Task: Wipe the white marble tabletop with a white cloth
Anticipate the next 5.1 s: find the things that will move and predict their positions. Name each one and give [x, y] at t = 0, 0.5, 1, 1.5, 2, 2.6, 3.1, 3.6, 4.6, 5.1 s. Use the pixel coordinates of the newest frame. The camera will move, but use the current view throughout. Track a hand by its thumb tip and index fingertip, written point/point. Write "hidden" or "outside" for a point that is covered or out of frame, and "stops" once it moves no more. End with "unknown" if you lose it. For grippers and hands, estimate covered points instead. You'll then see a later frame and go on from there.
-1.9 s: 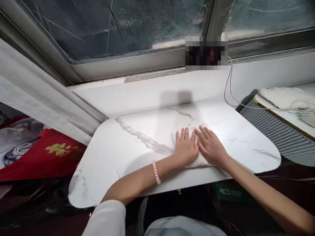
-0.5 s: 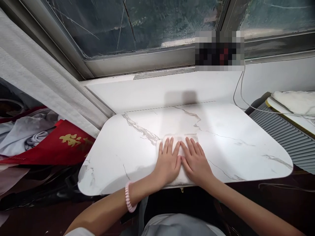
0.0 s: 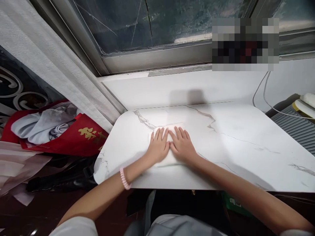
folded white wiping cloth: [169, 146] [159, 117] [149, 124] [126, 170] [127, 141] [147, 118] [160, 134] [182, 167] [198, 115] [213, 134]
left hand: [167, 141]/[167, 130] [158, 112]/[159, 106] [146, 122]/[148, 115] [123, 167]/[127, 152] [124, 137]/[126, 128] [146, 113]/[147, 108] [158, 130]/[159, 122] [181, 162]/[180, 147] [196, 109]/[195, 105] [212, 127]/[209, 119]
right hand: [171, 141]/[169, 131] [160, 112]/[160, 107] [148, 122]/[149, 115] [124, 169]/[127, 153] [127, 137]/[126, 129] [148, 114]/[148, 109] [161, 132]/[160, 123] [186, 164]/[180, 150] [201, 111]/[196, 105] [215, 130]/[210, 121]

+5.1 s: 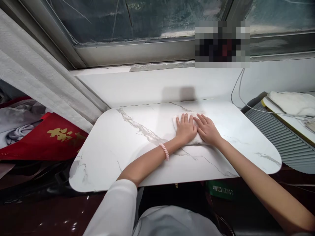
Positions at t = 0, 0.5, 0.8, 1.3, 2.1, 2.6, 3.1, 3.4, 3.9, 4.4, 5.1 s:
folded white wiping cloth: [195, 130] [228, 162] [223, 141] [217, 112] [248, 153] [222, 155] [199, 117] [189, 111] [185, 135] [169, 164] [147, 116]
left hand: [194, 124]/[192, 116] [236, 163]/[227, 144] [227, 138]/[224, 127] [218, 106]/[216, 101] [253, 152]/[246, 137] [226, 152]/[221, 139] [200, 112]/[198, 106] [188, 106]/[188, 101] [186, 130]/[184, 121] [167, 160]/[168, 146] [143, 110]/[146, 105]
right hand: [197, 126]/[193, 118] [233, 161]/[227, 143] [227, 139]/[222, 128] [220, 108]/[217, 102] [254, 153]/[247, 138] [226, 151]/[222, 138] [202, 112]/[199, 107] [191, 106]/[188, 101] [188, 130]/[185, 121] [171, 160]/[168, 144] [148, 110]/[147, 105]

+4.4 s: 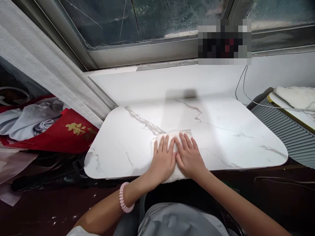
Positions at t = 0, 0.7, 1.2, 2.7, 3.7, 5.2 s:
folded white wiping cloth: [174, 156] [152, 113] [147, 117] [135, 114] [157, 157] [186, 144]
left hand: [173, 152]/[173, 139] [149, 108]/[151, 103] [144, 114]/[145, 107] [131, 109]/[133, 104] [157, 154]/[157, 140] [186, 140]/[183, 128]
right hand: [176, 152]/[173, 138] [153, 107]/[152, 103] [148, 113]/[147, 107] [135, 108]/[134, 104] [161, 154]/[157, 141] [189, 140]/[185, 129]

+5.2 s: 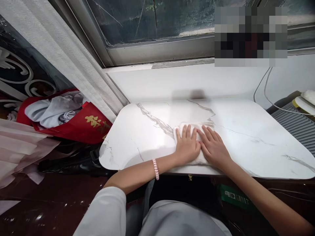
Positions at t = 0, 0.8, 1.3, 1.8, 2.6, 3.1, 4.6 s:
folded white wiping cloth: [197, 144] [208, 118] [213, 112] [246, 150] [248, 120] [243, 109] [211, 117]
left hand: [198, 140]/[195, 128] [208, 111]/[207, 105] [213, 106]/[211, 100] [252, 147]/[245, 131] [251, 115]/[247, 107] [244, 104]/[242, 98] [212, 111]/[212, 105]
right hand: [201, 141]/[197, 129] [212, 111]/[208, 106] [216, 106]/[213, 100] [253, 146]/[247, 131] [253, 115]/[249, 108] [245, 104]/[243, 98] [215, 111]/[213, 105]

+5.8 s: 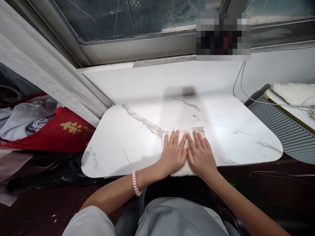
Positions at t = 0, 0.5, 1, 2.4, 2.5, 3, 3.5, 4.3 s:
folded white wiping cloth: [185, 151] [170, 140] [164, 109] [137, 135] [136, 127] [128, 113] [115, 124] [121, 160]
left hand: [186, 148]/[186, 135] [169, 137]/[170, 126] [162, 105]/[163, 100] [135, 131]/[137, 123] [134, 124]/[136, 116] [127, 109]/[130, 104] [112, 120]/[116, 114] [117, 155]/[120, 144]
right hand: [189, 148]/[187, 134] [172, 136]/[172, 125] [166, 105]/[165, 100] [137, 132]/[138, 122] [137, 124]/[138, 115] [129, 109]/[130, 102] [115, 122]/[116, 113] [120, 160]/[120, 145]

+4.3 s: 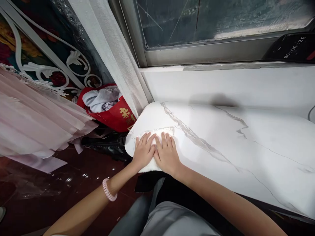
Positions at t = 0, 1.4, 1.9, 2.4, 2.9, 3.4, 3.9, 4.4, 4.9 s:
folded white wiping cloth: [154, 150] [190, 135] [202, 158] [212, 117] [216, 115] [235, 159] [244, 160] [243, 122] [247, 123]
left hand: [152, 145]/[156, 136] [189, 130]/[190, 122] [204, 154]/[203, 140] [212, 113]/[211, 107] [216, 110]/[215, 104] [241, 156]/[238, 141] [248, 158]/[247, 143] [248, 117]/[248, 110] [251, 120]/[250, 111]
right hand: [155, 150]/[156, 137] [194, 133]/[192, 124] [207, 155]/[204, 142] [215, 113]/[215, 107] [220, 111]/[218, 105] [243, 155]/[239, 141] [250, 156]/[246, 141] [252, 117]/[248, 110] [255, 119]/[251, 111]

